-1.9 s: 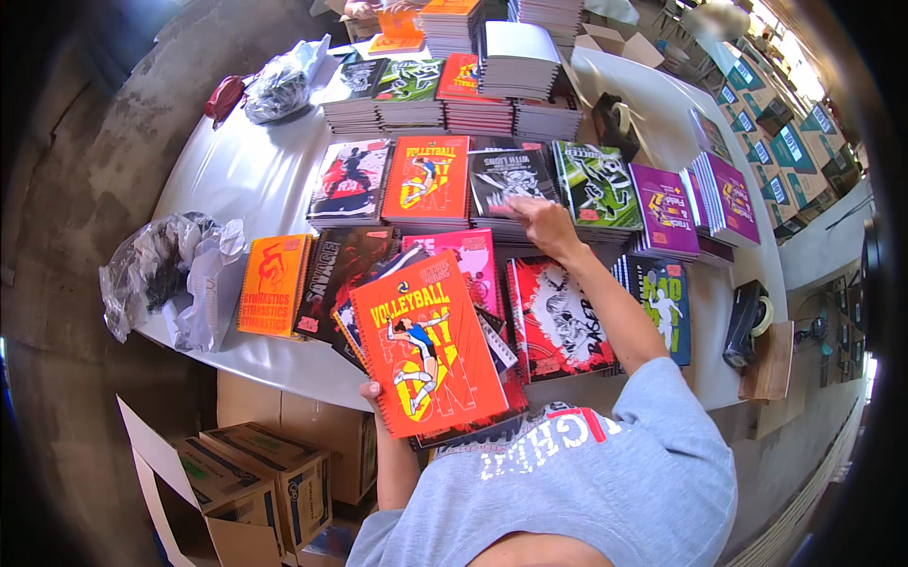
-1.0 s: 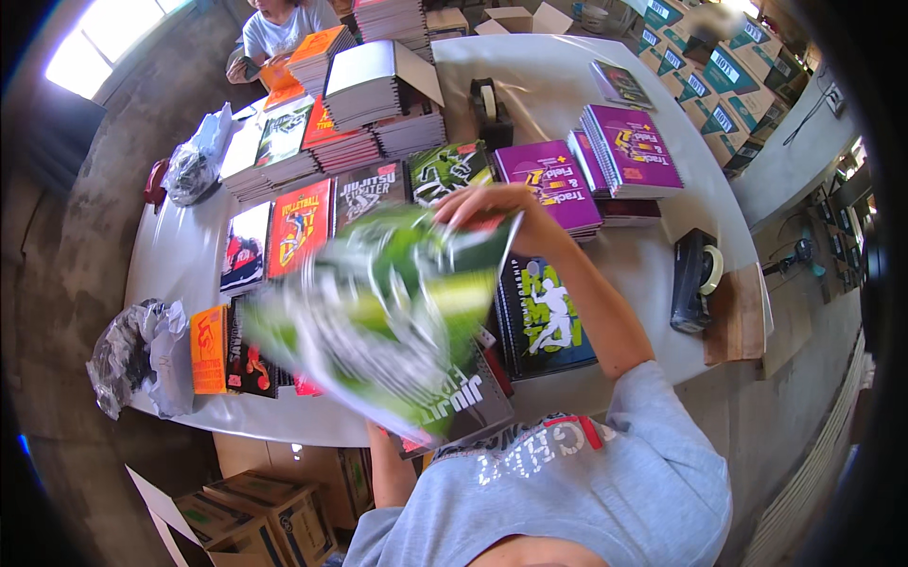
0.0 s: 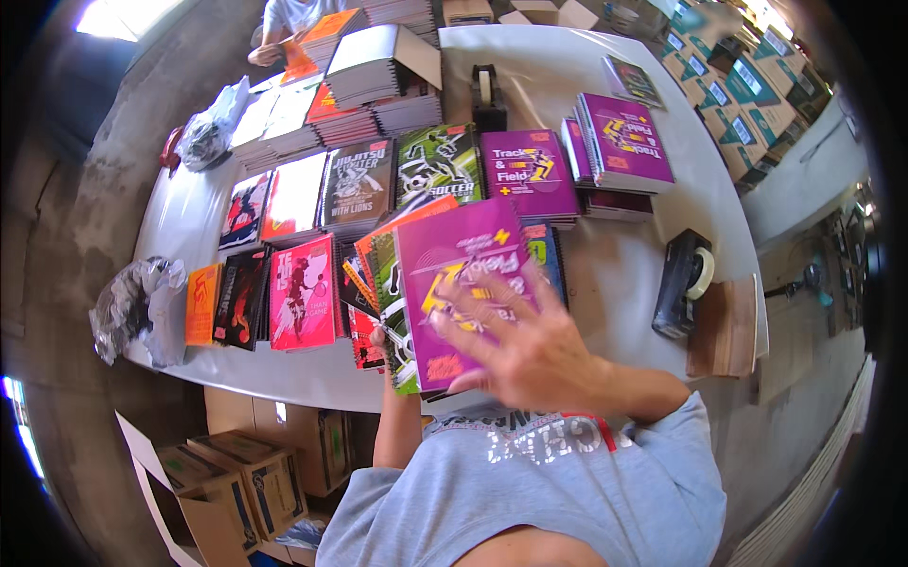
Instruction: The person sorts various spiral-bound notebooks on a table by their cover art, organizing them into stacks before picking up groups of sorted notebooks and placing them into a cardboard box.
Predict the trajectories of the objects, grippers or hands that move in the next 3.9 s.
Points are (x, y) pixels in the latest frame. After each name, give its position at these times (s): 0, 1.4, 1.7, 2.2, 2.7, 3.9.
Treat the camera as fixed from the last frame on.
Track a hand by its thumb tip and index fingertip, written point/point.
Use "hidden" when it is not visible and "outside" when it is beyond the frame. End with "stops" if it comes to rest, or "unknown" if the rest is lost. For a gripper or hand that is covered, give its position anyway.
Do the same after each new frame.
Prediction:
stack of assorted spiral notebooks: (447, 301) (528, 260) (614, 135) (627, 117) (608, 116) (608, 116)
purple Track & Field notebook: (465, 291) (534, 290) (628, 130) (628, 107) (610, 106) (610, 106)
blue-green badminton notebook: (546, 262) (546, 262) (546, 262) (546, 262) (546, 262) (258, 313)
red baseball notebook: (365, 340) (365, 340) (365, 340) (365, 340) (365, 340) (397, 310)
left hand: (385, 345)/(408, 291) (515, 293)/(488, 233) (626, 65)/(571, 17) (352, 163)/(314, 127) (293, 358)/(255, 340) (232, 366)/(234, 334)
right hand: (488, 322)/(467, 277) (557, 311)/(570, 243) (662, 158)/(651, 137) (636, 115)/(632, 118) (597, 175)/(613, 130) (400, 355)/(391, 325)

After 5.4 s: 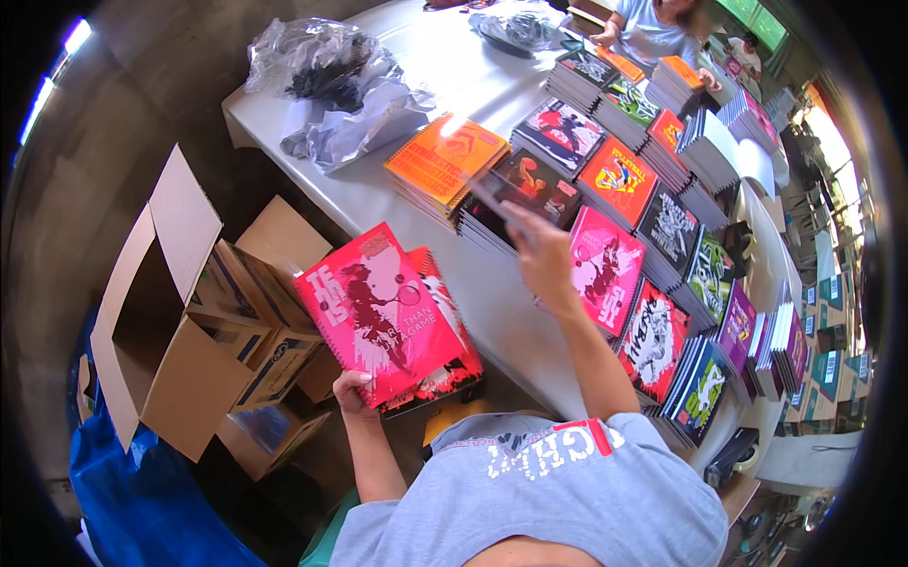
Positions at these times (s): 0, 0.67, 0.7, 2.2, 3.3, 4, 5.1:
red baseball notebook: (447, 333) (538, 327) (537, 323) (514, 329) (565, 305) hidden hidden
pink tennis notebook: (379, 315) (380, 303) (379, 301) (372, 282) hidden hidden hidden
black basketball notebook: (522, 196) (458, 329) (456, 325) hidden hidden hidden hidden
orange gymnastics notebook: (445, 159) (445, 159) (445, 159) (435, 292) (483, 227) hidden hidden
white karate notebook: (559, 136) (559, 136) (559, 136) (559, 136) (486, 312) (516, 346) hidden
orange volleyball notebook: (619, 180) (619, 180) (619, 180) (619, 180) (619, 180) (603, 203) (603, 314)
stack of assorted spiral notebooks: (394, 326) (464, 336) (462, 333) (443, 298) (501, 298) (537, 333) (606, 323)
left hand: (359, 380)/(368, 341) (405, 369)/(430, 299) (405, 370)/(430, 298) (393, 329)/(417, 285) (433, 304)/(467, 273) (473, 277)/(504, 260) (562, 328)/(586, 288)
right hand: (511, 234)/(509, 204) (433, 265)/(409, 278) (424, 267)/(397, 275) (466, 242)/(460, 223) (549, 206)/(523, 192) (675, 220)/(674, 200) (684, 246)/(683, 236)

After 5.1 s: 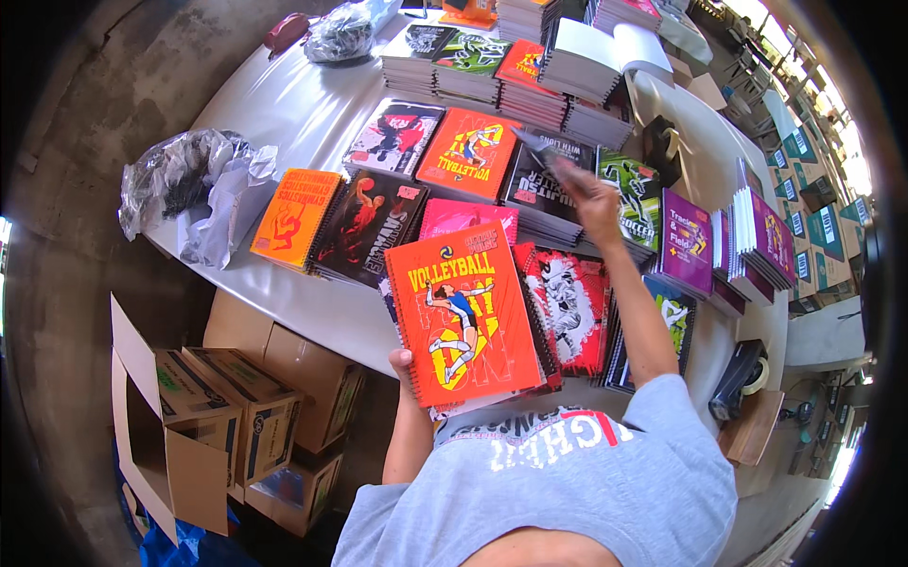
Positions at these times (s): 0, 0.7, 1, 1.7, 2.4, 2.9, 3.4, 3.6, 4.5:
orange volleyball notebook: (464, 315) (480, 341) hidden hidden hidden hidden hidden hidden hidden
gray Jiujitsu notebook: (550, 170) (563, 347) (619, 298) hidden hidden hidden hidden hidden hidden
green soccer notebook: (631, 198) (634, 198) (568, 321) (604, 342) hidden hidden hidden hidden hidden
purple Track & Field notebook: (687, 242) (687, 242) (687, 242) (742, 260) (738, 353) (711, 366) (699, 363) (801, 304) (806, 254)
stack of assorted spiral notebooks: (471, 323) (594, 358) (596, 333) (656, 359) (793, 343) (754, 346) (731, 342) (828, 320) (806, 261)
left hand: (407, 353)/(442, 292) (481, 372)/(514, 320) (500, 357)/(525, 310) (550, 364)/(572, 317) (685, 344)/(666, 255) (661, 359)/(649, 282) (653, 367)/(649, 328) (748, 312)/(737, 248) (802, 226)/(755, 197)
right hand: (566, 186)/(560, 175) (636, 236)/(627, 212) (619, 386)/(608, 353) (751, 274)/(755, 263) (725, 365)/(751, 309) (695, 373)/(726, 324) (665, 378)/(700, 336) (770, 332)/(785, 296) (805, 256)/(815, 251)

